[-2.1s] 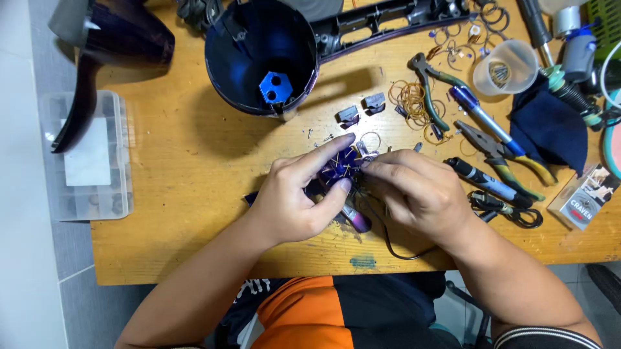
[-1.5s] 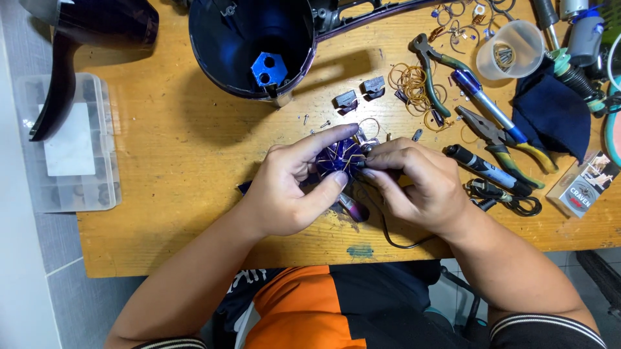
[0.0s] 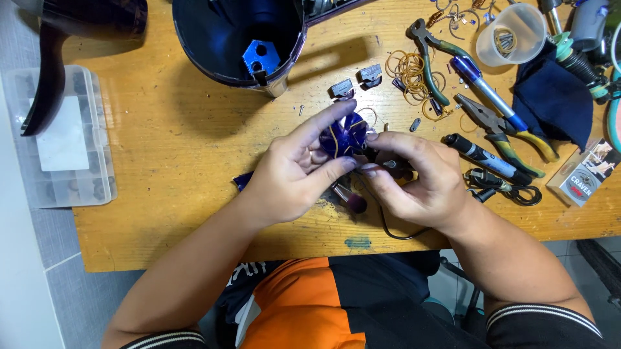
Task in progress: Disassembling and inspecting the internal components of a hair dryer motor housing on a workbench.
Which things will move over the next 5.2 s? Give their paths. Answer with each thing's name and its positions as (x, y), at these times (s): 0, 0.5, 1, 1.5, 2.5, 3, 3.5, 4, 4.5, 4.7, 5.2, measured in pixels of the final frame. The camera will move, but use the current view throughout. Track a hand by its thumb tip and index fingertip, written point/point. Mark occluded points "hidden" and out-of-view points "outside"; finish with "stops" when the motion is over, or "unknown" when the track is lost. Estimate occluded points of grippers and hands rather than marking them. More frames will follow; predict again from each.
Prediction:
blue plastic fan impeller: (343, 135) (351, 143) (352, 143) (326, 124) (317, 121) (329, 123) (339, 120) (341, 122) (344, 133) (327, 124) (328, 139)
small motor in blue mount: (368, 144) (368, 144) (368, 144) (368, 144) (368, 144) (368, 144) (368, 144) (367, 149) (396, 131) (383, 136) (389, 146)
thin tan rubber band: (345, 136) (351, 153) (360, 142) hidden hidden hidden hidden hidden hidden hidden hidden
slim dark screwdriver handle: hidden hidden hidden (437, 101) (377, 103) (433, 79) (408, 133) hidden hidden hidden hidden
left hand: (352, 165)/(353, 103) (347, 158)/(360, 117) (352, 164)/(356, 113) (330, 146)/(326, 95) (317, 132)/(316, 85) (321, 140)/(325, 92) (337, 151)/(330, 96) (340, 157)/(329, 101) (339, 163)/(333, 109) (315, 153)/(324, 108) (310, 142)/(329, 88)
right hand: (370, 170)/(376, 139) (353, 164)/(351, 153) (378, 145)/(370, 139) (415, 101)/(417, 94) (379, 116)/(380, 106) (411, 85)/(438, 59) (415, 154)/(416, 113) (368, 175)/(366, 133) (375, 153)/(389, 112) (362, 154)/(379, 117) (364, 165)/(401, 105)

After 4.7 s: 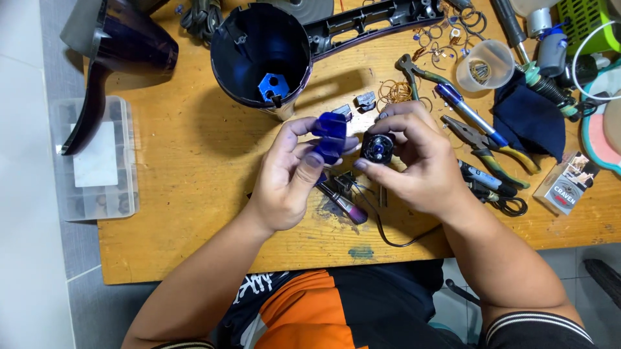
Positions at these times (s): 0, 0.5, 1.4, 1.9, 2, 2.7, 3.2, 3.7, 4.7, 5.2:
blue plastic fan impeller: (330, 137) (330, 152) (336, 143) (334, 141) (333, 141) (331, 163) (325, 154) (321, 148) (319, 155) (321, 158)
small motor in blue mount: (378, 148) (383, 155) (373, 144) (371, 145) (370, 145) (367, 168) (360, 161) (353, 158) (353, 163) (351, 165)
left hand: (320, 160)/(327, 124) (315, 154)/(330, 110) (322, 157)/(336, 114) (331, 161)/(337, 116) (335, 164)/(333, 111) (331, 187)/(340, 127) (337, 174)/(339, 129) (333, 166)/(335, 124) (351, 182)/(332, 130) (352, 183)/(335, 136)
right hand: (361, 164)/(374, 132) (363, 173)/(391, 120) (374, 168)/(392, 122) (374, 166)/(391, 125) (375, 168)/(391, 123) (369, 185)/(371, 148) (355, 186)/(373, 138) (373, 176)/(360, 137) (369, 171)/(356, 137) (368, 172)/(354, 141)

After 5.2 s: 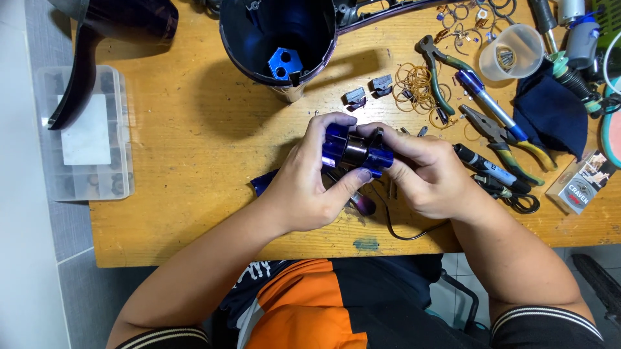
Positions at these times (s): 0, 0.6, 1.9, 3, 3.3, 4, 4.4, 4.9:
blue plastic fan impeller: (335, 144) (336, 145) (337, 147) (336, 140) (337, 139) (343, 146) (374, 146) (371, 139)
small motor in blue mount: (368, 154) (367, 155) (370, 161) (367, 160) (367, 159) (374, 171) (382, 183) (376, 180)
left hand: (367, 174)/(351, 121) (364, 173)/(348, 122) (362, 170)/(362, 126) (359, 169)/(362, 113) (360, 171)/(361, 110) (367, 183)/(367, 111) (386, 204)/(359, 124) (363, 183)/(357, 121)
right hand: (383, 161)/(369, 128) (378, 161)/(366, 128) (388, 171)/(372, 135) (387, 176)/(374, 135) (386, 174)/(375, 134) (391, 186)/(379, 149) (390, 205)/(402, 169) (383, 207)/(392, 167)

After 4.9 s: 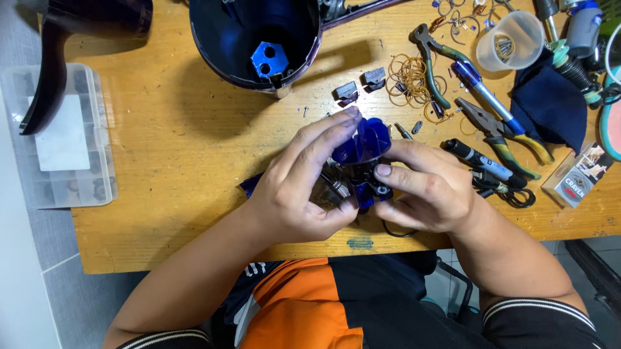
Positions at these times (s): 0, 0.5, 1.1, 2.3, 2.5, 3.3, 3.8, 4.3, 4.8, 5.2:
blue plastic fan impeller: (361, 142) (361, 143) (349, 117) (357, 130) (354, 126) (354, 117) (359, 114) (362, 125) (359, 118) (362, 109)
small motor in blue mount: (367, 185) (364, 186) (354, 156) (355, 171) (353, 167) (350, 156) (356, 154) (359, 165) (357, 156) (356, 150)
left hand: (353, 188)/(345, 125) (362, 182)/(346, 132) (343, 174)/(332, 99) (354, 185)/(337, 134) (343, 181)/(337, 128) (342, 181)/(338, 118) (343, 173)/(345, 119) (344, 182)/(344, 129) (342, 176)/(344, 121) (341, 168)/(343, 115)
right hand: (375, 211)/(383, 171) (372, 201)/(379, 176) (372, 181)/(367, 143) (363, 185)/(383, 136) (363, 183)/(378, 126) (359, 179)/(372, 118) (360, 168)/(379, 117) (365, 180)/(386, 127) (363, 173)/(378, 120) (364, 165)/(382, 117)

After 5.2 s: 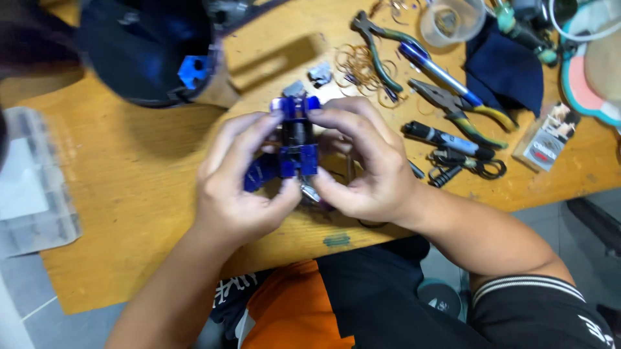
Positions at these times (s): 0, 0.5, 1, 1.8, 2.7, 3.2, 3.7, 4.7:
blue plastic fan impeller: (296, 108) (298, 108) (299, 106) (298, 100) (288, 89) (287, 96) (275, 87) (280, 101)
small motor in blue mount: (298, 150) (300, 147) (302, 144) (310, 137) (292, 124) (285, 122) (275, 113) (268, 133)
set of screwdriver bits: hidden hidden hidden hidden (301, 170) (313, 177) (315, 195) hidden
left hand: (289, 171)/(278, 116) (294, 169)/(276, 113) (297, 166)/(276, 111) (308, 162)/(295, 130) (291, 156)/(270, 110) (280, 144)/(268, 104) (267, 134)/(255, 93) (253, 156)/(246, 106)
right hand: (310, 164)/(315, 113) (315, 166)/(315, 112) (311, 160)/(311, 124) (319, 151)/(318, 118) (314, 181)/(313, 161) (335, 172)/(347, 176) (319, 187)/(343, 184) (284, 191)/(291, 189)

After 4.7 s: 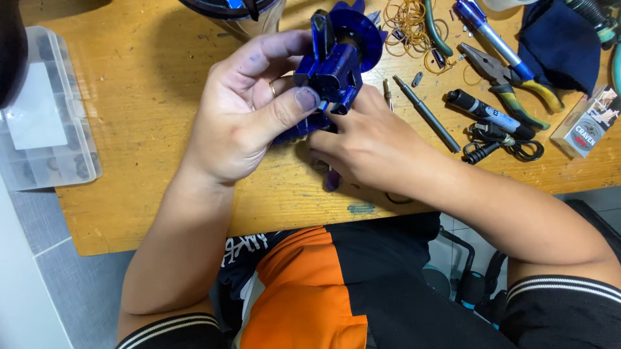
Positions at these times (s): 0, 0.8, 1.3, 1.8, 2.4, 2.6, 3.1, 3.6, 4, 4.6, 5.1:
blue plastic fan impeller: (351, 36) (352, 44) (263, 100) (244, 121) (251, 117) (249, 118) (250, 119) (272, 135) (270, 133) (272, 127) (293, 142)
small motor in blue mount: (330, 74) (343, 78) (283, 133) (279, 143) (285, 137) (283, 137) (279, 139) (294, 145) (296, 143) (295, 142) hidden
blue heating element frame with wires: (303, 128) (443, 78) stops
left hand: (312, 97)/(310, 40) (333, 104)/(323, 53) (291, 163)/(244, 69) (293, 175)/(236, 103) (289, 158)/(242, 96) (288, 159)/(240, 99) (280, 155)/(221, 95) (292, 163)/(254, 119) (292, 161)/(254, 116) (286, 158)/(252, 109) (298, 166)/(276, 125)
right hand: (319, 150)/(326, 150) (460, 100)/(466, 93) (345, 159)/(328, 157) (307, 165)/(312, 159) (311, 163)/(311, 163) (308, 158)/(309, 158) (297, 155)/(316, 126) (301, 154)/(305, 121) (306, 156)/(314, 114) (301, 152)/(309, 115) (309, 154)/(316, 113)

